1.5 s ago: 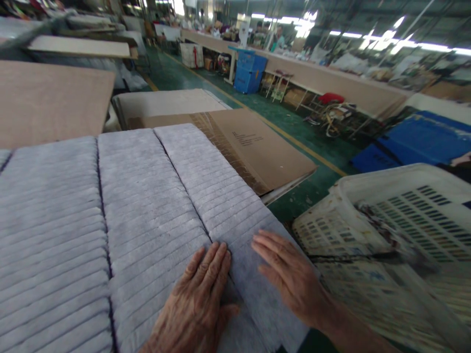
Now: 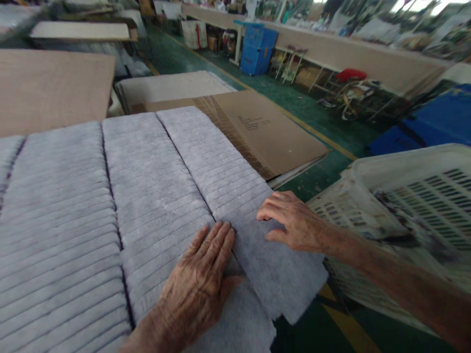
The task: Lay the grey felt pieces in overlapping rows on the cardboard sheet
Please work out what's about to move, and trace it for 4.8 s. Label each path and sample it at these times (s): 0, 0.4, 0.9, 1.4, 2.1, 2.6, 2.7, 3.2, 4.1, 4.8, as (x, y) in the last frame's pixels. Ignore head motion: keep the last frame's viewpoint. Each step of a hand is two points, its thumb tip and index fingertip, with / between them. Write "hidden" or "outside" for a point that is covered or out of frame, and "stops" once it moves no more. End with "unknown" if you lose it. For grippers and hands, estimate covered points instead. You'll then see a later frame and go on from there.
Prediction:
grey felt piece: (281, 265) (282, 270) (281, 272) (285, 261) (285, 261) (286, 253) (288, 253) (289, 259) (292, 258) (286, 254)
left hand: (235, 277)/(234, 234) (235, 274)/(227, 227) (234, 274)/(226, 227) (235, 277)/(243, 240) (235, 272)/(243, 241) (234, 272)/(243, 241) (234, 271)/(242, 240) (235, 272)/(244, 239) (235, 272)/(246, 242) (236, 273)/(248, 240)
right hand: (268, 232)/(261, 223) (259, 225)/(262, 227) (258, 221)/(264, 229) (264, 221)/(256, 209) (274, 201)/(270, 190) (271, 195)/(271, 192) (273, 197)/(282, 200) (280, 201)/(295, 210) (279, 202)/(294, 209) (277, 194)/(276, 185)

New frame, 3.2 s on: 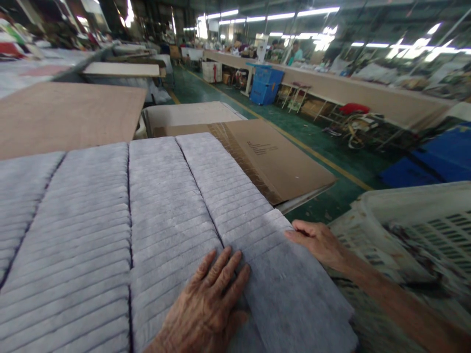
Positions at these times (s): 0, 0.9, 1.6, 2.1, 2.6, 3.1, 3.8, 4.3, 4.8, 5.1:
grey felt piece: (298, 296) (302, 296) (295, 290) (295, 288) (296, 290) (293, 290) (294, 287) (295, 287) (296, 292) (291, 309)
left hand: (240, 306)/(251, 269) (240, 306)/(253, 272) (241, 307)/(255, 270) (241, 305)/(254, 270) (239, 304)/(254, 269) (220, 233)/(223, 223) (220, 224)/(220, 227) (221, 224)/(220, 228) (238, 251)/(241, 226) (265, 314)/(257, 254)
right hand: (288, 230)/(303, 241) (287, 231)/(302, 240) (285, 223)/(284, 213) (272, 220)/(270, 209) (281, 227)/(293, 234) (281, 230)/(294, 235) (281, 229)/(291, 234) (281, 231)/(292, 234) (280, 231)/(282, 225) (286, 237)/(288, 220)

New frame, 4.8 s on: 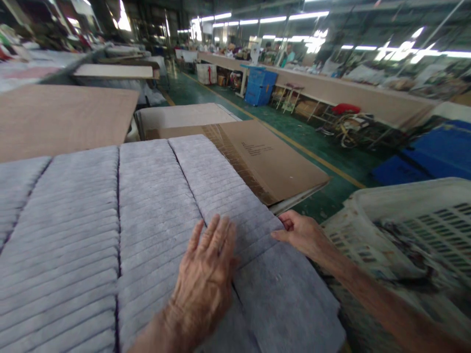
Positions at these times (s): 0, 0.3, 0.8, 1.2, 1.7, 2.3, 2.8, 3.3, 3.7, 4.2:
grey felt piece: (288, 294) (283, 313) (283, 313) (283, 313) (283, 313) (283, 313) (288, 312) stops
left hand: (230, 255)/(233, 228) (258, 319)/(249, 257) outside/(231, 305) outside/(235, 312) outside/(232, 313) outside/(251, 297) outside/(253, 297) outside/(254, 295) outside/(253, 295) outside/(252, 295)
right hand: (273, 232)/(276, 226) (279, 238)/(281, 221) (263, 286)/(259, 250) (263, 286)/(259, 251) (263, 288)/(258, 253) (287, 273)/(284, 246) (289, 249)/(280, 238) (288, 238)/(288, 244) (285, 238)/(283, 226) (240, 279)/(232, 248)

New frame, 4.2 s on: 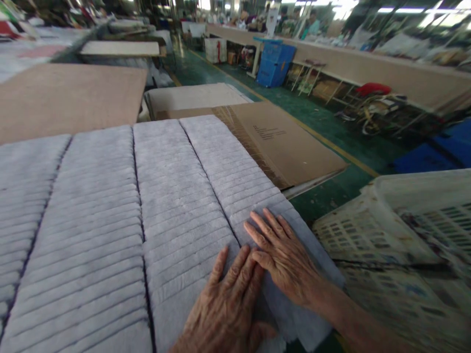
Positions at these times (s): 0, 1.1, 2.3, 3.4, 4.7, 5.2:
left hand: (272, 328)/(266, 266) (132, 346)/(100, 284) outside outside outside outside
right hand: (254, 252)/(246, 225) (205, 262)/(196, 229) outside/(102, 329) outside/(103, 345) unknown

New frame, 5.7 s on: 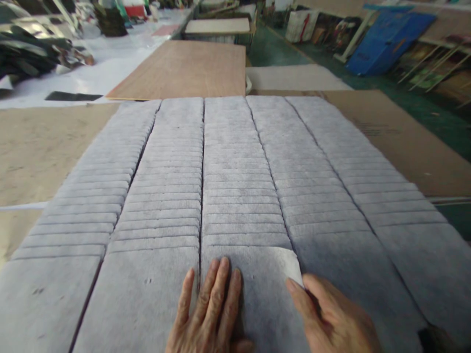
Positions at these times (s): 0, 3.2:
left hand: (243, 331)/(239, 278) (229, 294)/(236, 268)
right hand: (292, 283)/(305, 306) (318, 274)/(306, 255)

